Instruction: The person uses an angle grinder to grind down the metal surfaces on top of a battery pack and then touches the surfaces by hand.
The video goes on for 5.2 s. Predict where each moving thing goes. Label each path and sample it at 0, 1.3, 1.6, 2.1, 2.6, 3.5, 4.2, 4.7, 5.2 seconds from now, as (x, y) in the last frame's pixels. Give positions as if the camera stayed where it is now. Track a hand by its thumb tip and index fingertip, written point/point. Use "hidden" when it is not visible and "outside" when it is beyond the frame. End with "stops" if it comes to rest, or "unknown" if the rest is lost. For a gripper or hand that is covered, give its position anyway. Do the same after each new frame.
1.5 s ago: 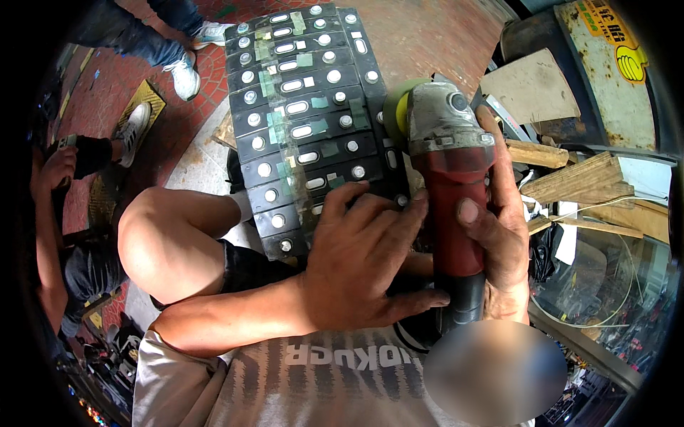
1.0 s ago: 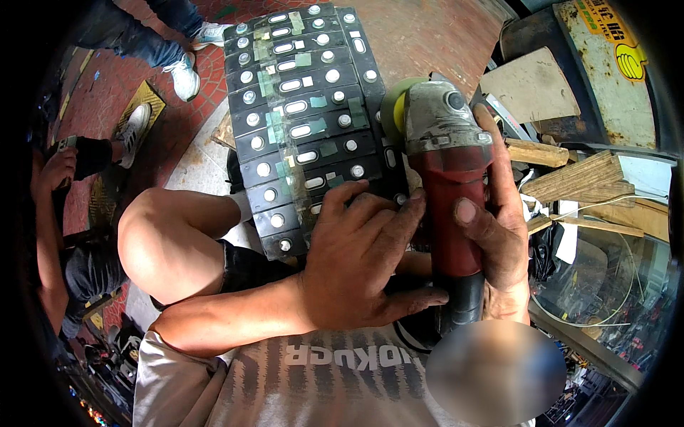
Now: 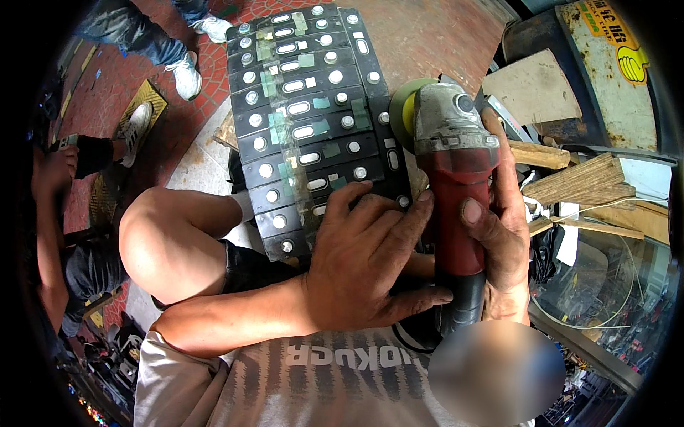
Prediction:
red angle grinder with yellow-green disc: (458, 192) (507, 164) (508, 162) (479, 178) (460, 180) stops
left hand: (441, 301)/(429, 190) (355, 171)/(362, 128) (368, 173)/(373, 126) (425, 265)/(424, 216) (440, 266)/(428, 196) (442, 267)/(426, 189) stops
right hand: (462, 202)/(483, 114) (525, 164)/(513, 116) (534, 156)/(519, 119) (506, 187)/(485, 114) (475, 190)/(480, 108) stops

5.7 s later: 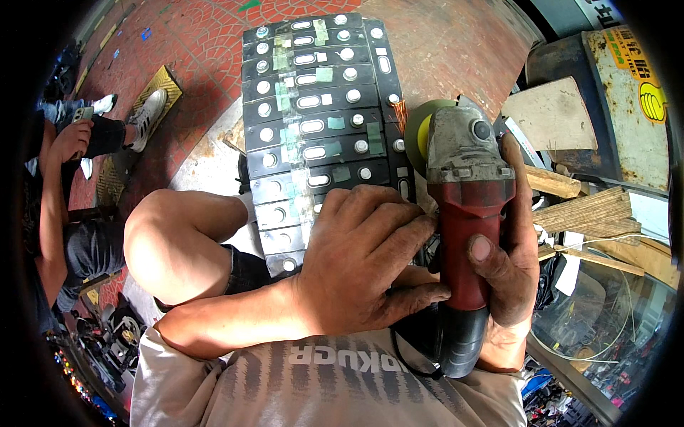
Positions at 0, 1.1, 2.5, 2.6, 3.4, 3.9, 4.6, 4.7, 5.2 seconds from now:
right hand: (477, 241)/(501, 141) (478, 246)/(502, 142) (469, 249)/(498, 143) (469, 250)/(498, 143) (475, 247)/(500, 144) (477, 255)/(504, 147) (472, 245)/(498, 144) (472, 248)/(500, 145) (474, 251)/(503, 147)

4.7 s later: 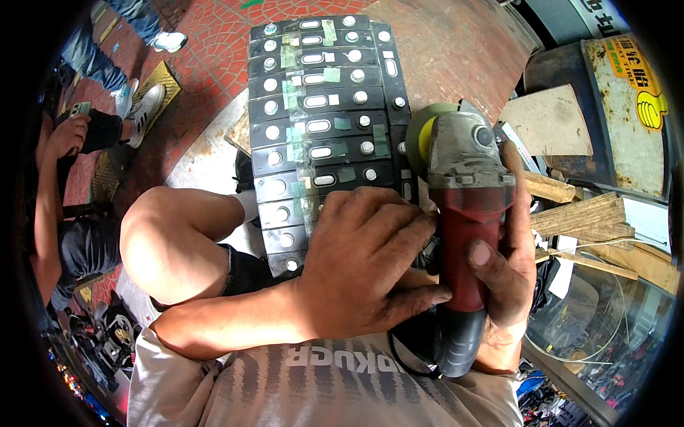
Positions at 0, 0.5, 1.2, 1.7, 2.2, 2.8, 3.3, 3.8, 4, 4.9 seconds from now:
red angle grinder with yellow-green disc: (470, 224) (473, 226) (473, 226) (472, 228) (468, 230) (471, 230) (467, 231) (465, 231) (465, 231) (509, 258)
left hand: (440, 297)/(435, 217) (442, 300)/(435, 218) (440, 299)/(436, 220) (440, 301)/(437, 222) (439, 303)/(438, 225) (440, 306)/(444, 223) (437, 309)/(439, 225) (436, 307)/(439, 226) (435, 307)/(439, 226) (377, 274)/(408, 227)
right hand: (478, 248)/(501, 150) (479, 251)/(504, 152) (478, 254)/(505, 152) (485, 255)/(496, 151) (488, 256)/(489, 156) (492, 256)/(497, 156) (485, 255)/(492, 155) (485, 256)/(488, 155) (486, 255)/(490, 154) (539, 254)/(539, 184)

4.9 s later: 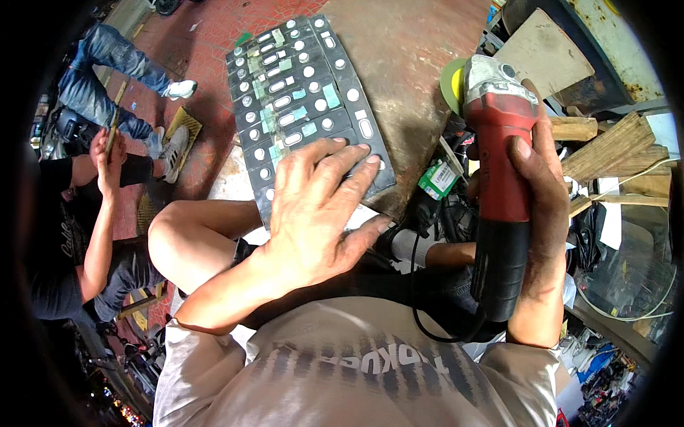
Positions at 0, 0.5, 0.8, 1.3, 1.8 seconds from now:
red angle grinder with yellow-green disc: (502, 171) (488, 130) (470, 97) (446, 85) (433, 94)
left hand: (372, 225)/(376, 162) (353, 167)/(335, 103) (348, 129)/(335, 65) (346, 123)/(331, 74) (388, 203)/(385, 117)
right hand: (517, 141)/(512, 89) (499, 93)/(491, 58) (482, 54)/(463, 47) (445, 42)/(439, 38) (430, 56)/(429, 39)

